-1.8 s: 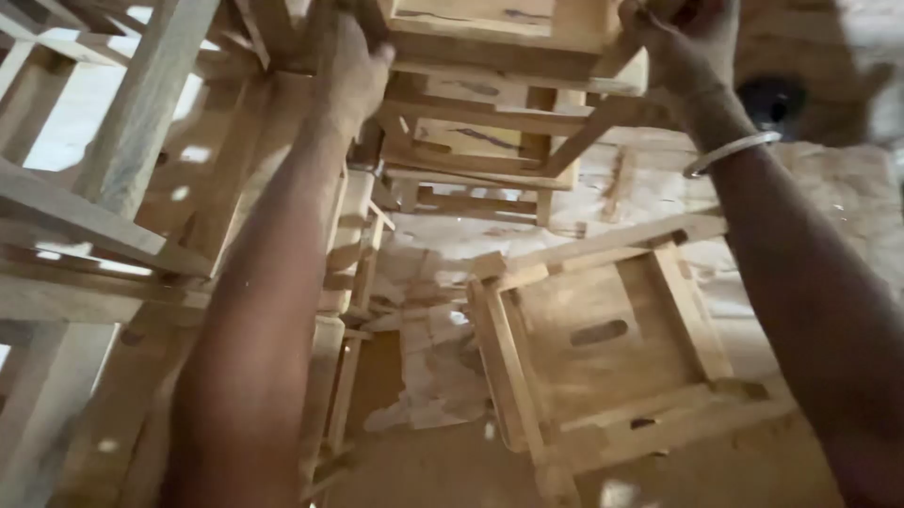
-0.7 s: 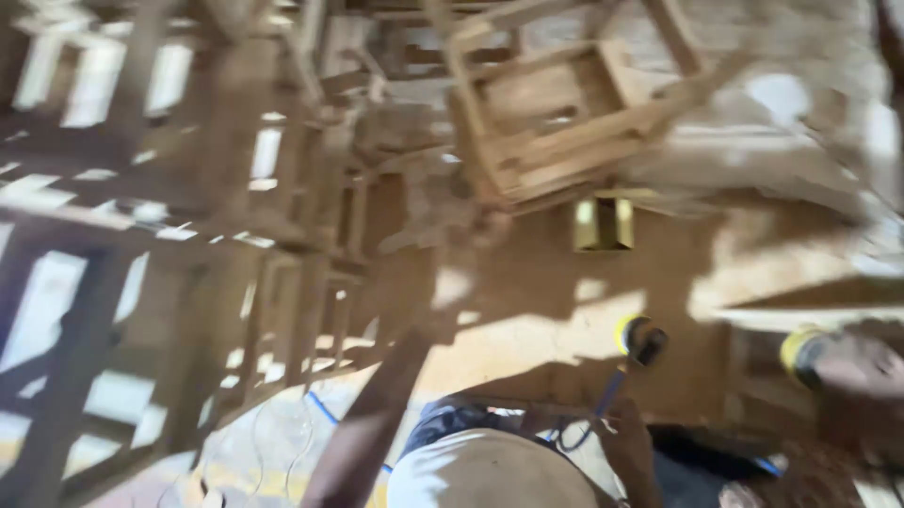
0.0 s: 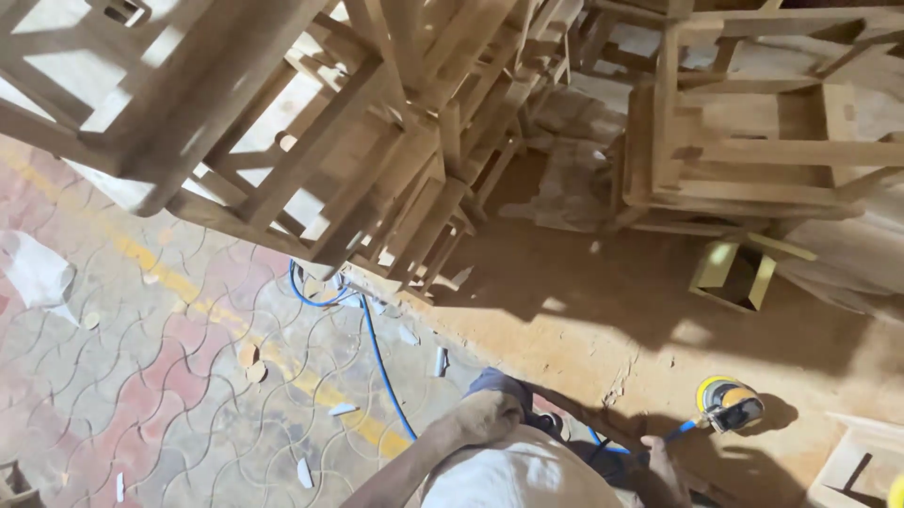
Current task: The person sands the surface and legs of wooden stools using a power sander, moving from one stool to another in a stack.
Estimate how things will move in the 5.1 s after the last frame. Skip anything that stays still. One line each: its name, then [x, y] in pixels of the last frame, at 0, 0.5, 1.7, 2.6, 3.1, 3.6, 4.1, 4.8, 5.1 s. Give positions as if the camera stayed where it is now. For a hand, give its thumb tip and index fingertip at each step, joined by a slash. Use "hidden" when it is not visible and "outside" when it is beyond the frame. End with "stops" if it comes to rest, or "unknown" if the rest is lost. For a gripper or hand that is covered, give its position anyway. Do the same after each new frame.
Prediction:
wooden stool with slotted seat: [763, 127] [763, 127] [745, 254] [598, 335] [591, 325] stops
yellow and orange power sander with blue hose: [729, 405] [729, 405] [671, 419] [590, 506] [572, 375] [535, 345] [591, 380] [619, 380] [552, 366]
left hand: [515, 421]/[520, 420] [577, 277]/[581, 269] [589, 265]/[586, 239] [522, 313]/[522, 309] [507, 334]/[515, 317] [507, 328]/[514, 301] [508, 327]/[512, 301] [512, 327]/[513, 300] [504, 331]/[511, 301]
right hand: [618, 446]/[645, 428] [593, 465]/[616, 448] [650, 442]/[679, 448] outside [549, 380]/[588, 364] [519, 365]/[549, 338] [569, 398]/[610, 379] [600, 384]/[642, 379] [541, 372]/[574, 343]

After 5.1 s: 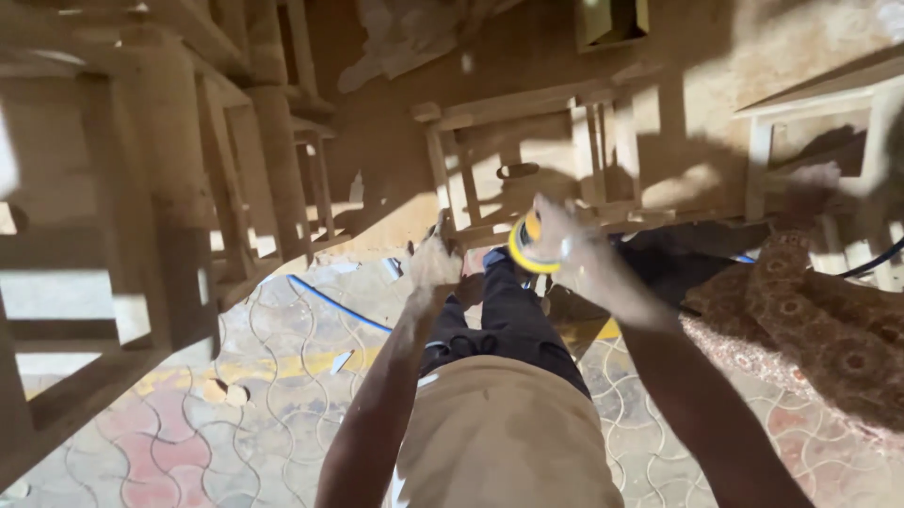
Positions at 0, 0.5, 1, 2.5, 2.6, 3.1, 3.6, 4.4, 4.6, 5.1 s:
wooden stool with slotted seat: [530, 167] [536, 162] [536, 161] [546, 169] [545, 170] [530, 163] [544, 156] [538, 154] stops
yellow and orange power sander with blue hose: [534, 241] [585, 237] [701, 195] [667, 66] [671, 70] [590, 119] [490, 101] [445, 170] [440, 155] [467, 175]
left hand: [459, 240]/[441, 206] [462, 245]/[454, 219] [457, 245]/[449, 206] [458, 244]/[449, 212] [457, 244]/[449, 210] [453, 244]/[442, 213] [457, 246]/[445, 209] [436, 232]/[404, 229] [432, 230]/[403, 229] [426, 230]/[405, 223]
right hand: [524, 251]/[530, 196] [567, 252]/[601, 232] [684, 208]/[728, 174] [662, 90]/[673, 41] [668, 88]/[683, 38] [578, 140]/[604, 94] [497, 128]/[488, 79] [439, 180]/[437, 167] [426, 157]/[425, 156] [468, 195]/[479, 158]

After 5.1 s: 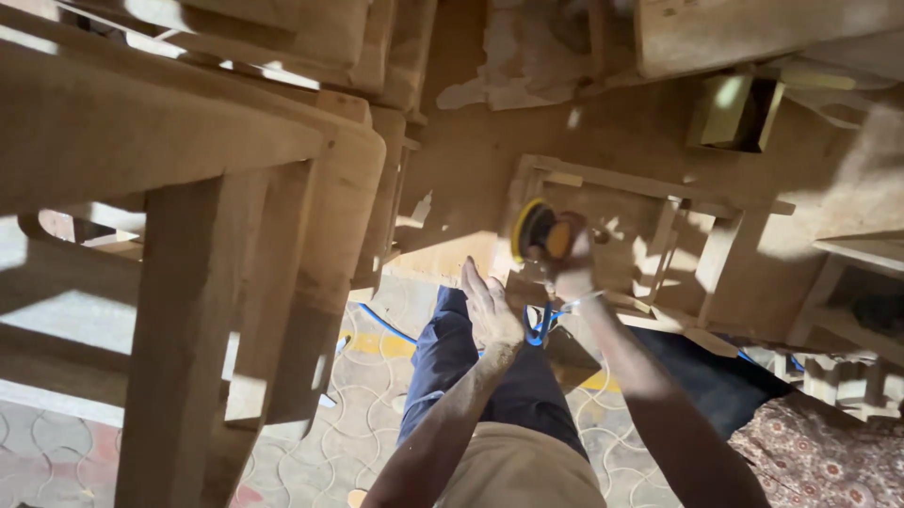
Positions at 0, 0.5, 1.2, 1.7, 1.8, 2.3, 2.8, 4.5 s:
wooden stool with slotted seat: [629, 247] [615, 246] [609, 255] [601, 253] [597, 248] [585, 243] [559, 229] [566, 278]
yellow and orange power sander with blue hose: [541, 233] [526, 214] [538, 168] [508, 320] [525, 323] [725, 361] [720, 375] [510, 348]
left hand: [491, 281]/[467, 261] [479, 284]/[453, 270] [472, 273]/[504, 270] [457, 254]/[506, 273] [462, 251]/[501, 273] [480, 250]/[502, 258] [486, 219]/[488, 211] [594, 195]/[567, 176]
right hand: [535, 253]/[559, 222] [496, 224]/[493, 215] [529, 192]/[540, 144] [504, 349]/[496, 320] [508, 352]/[511, 320] [694, 363]/[748, 348] [698, 382]/[751, 375] [508, 366]/[520, 356]

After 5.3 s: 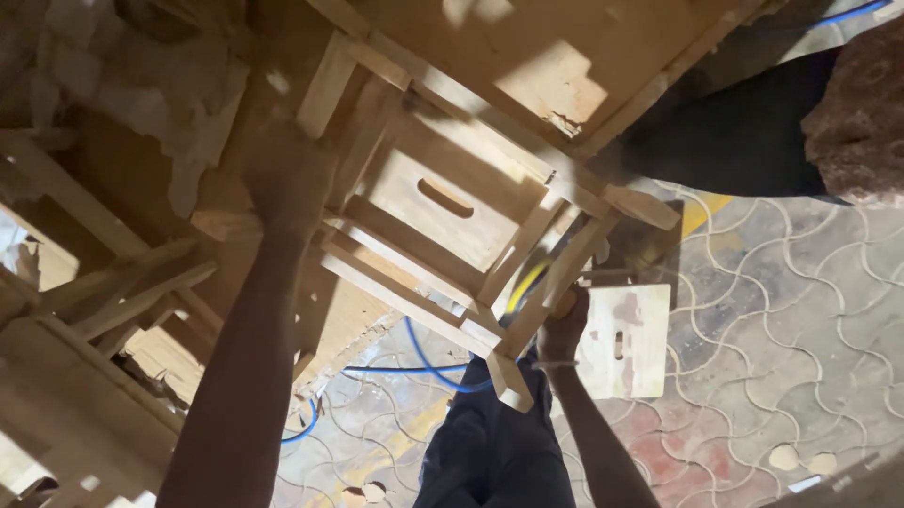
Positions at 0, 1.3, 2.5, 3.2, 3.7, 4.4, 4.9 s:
wooden stool with slotted seat: [445, 205] [426, 209] [419, 198] [421, 193] [424, 190] stops
yellow and orange power sander with blue hose: [544, 291] [539, 283] [536, 228] [512, 266] [601, 185] [442, 335] [470, 267]
left hand: [317, 131]/[296, 131] [306, 155]/[277, 159] [299, 257]/[299, 253] [296, 258]/[301, 254] [299, 257]/[304, 251] [300, 245]/[306, 241] [284, 238]/[294, 238]
right hand: [548, 295]/[573, 277] [544, 292]/[566, 263] [530, 247]/[554, 203] [501, 288]/[504, 245] [562, 205]/[603, 179] [419, 338]/[447, 319] [474, 300]/[486, 267]

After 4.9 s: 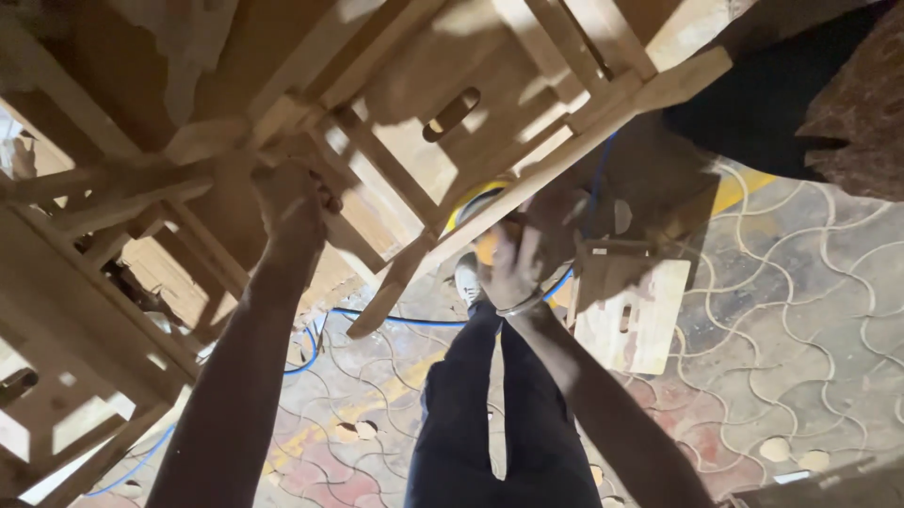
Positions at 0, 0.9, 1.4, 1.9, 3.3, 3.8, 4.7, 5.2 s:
wooden stool with slotted seat: [449, 130] [443, 139] [429, 123] [426, 119] [454, 140] [453, 134] [440, 129] [450, 121]
yellow and orange power sander with blue hose: [483, 223] [518, 288] [599, 232] [536, 229] [604, 203] [536, 248] [566, 213] [612, 183]
left hand: [302, 165]/[311, 167] [327, 174]/[327, 179] [525, 339]/[537, 322] [385, 199]/[361, 210] [386, 194]/[358, 196] [384, 189]/[356, 189] [369, 184]/[346, 186] [374, 184]/[354, 175]
right hand: [482, 258]/[499, 224] [515, 302]/[534, 269] [587, 247]/[629, 209] [537, 236]/[542, 204] [580, 218]/[638, 200] [512, 272]/[561, 256] [544, 228]/[600, 209] [604, 182]/[658, 154]

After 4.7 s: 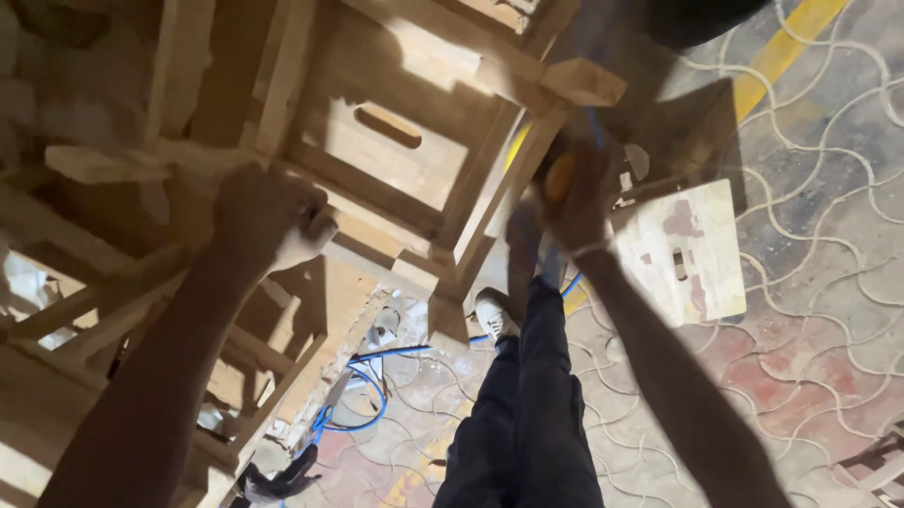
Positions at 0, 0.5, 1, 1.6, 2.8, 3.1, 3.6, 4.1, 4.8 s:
wooden stool with slotted seat: [374, 134] [381, 122] [372, 128] [360, 128] [330, 199] [323, 185] [323, 169] [320, 163] [323, 158]
yellow and orange power sander with blue hose: [548, 167] [580, 117] [537, 208] [512, 188] [546, 261] [507, 129] [456, 226] [447, 211] [476, 211]
left hand: [327, 213]/[308, 224] [332, 212]/[310, 211] [327, 216]/[309, 223] [333, 214]/[310, 224] [410, 205]/[427, 238] [410, 205]/[422, 233] [411, 192]/[416, 214] [309, 263]/[290, 249] [312, 271]/[305, 264]
right hand: [532, 190]/[581, 149] [573, 120]/[618, 67] [517, 222]/[549, 192] [516, 203]/[539, 165] [544, 272]/[560, 226] [512, 155]/[518, 90] [458, 253]/[442, 217] [461, 236]/[445, 185] [465, 241]/[479, 204]

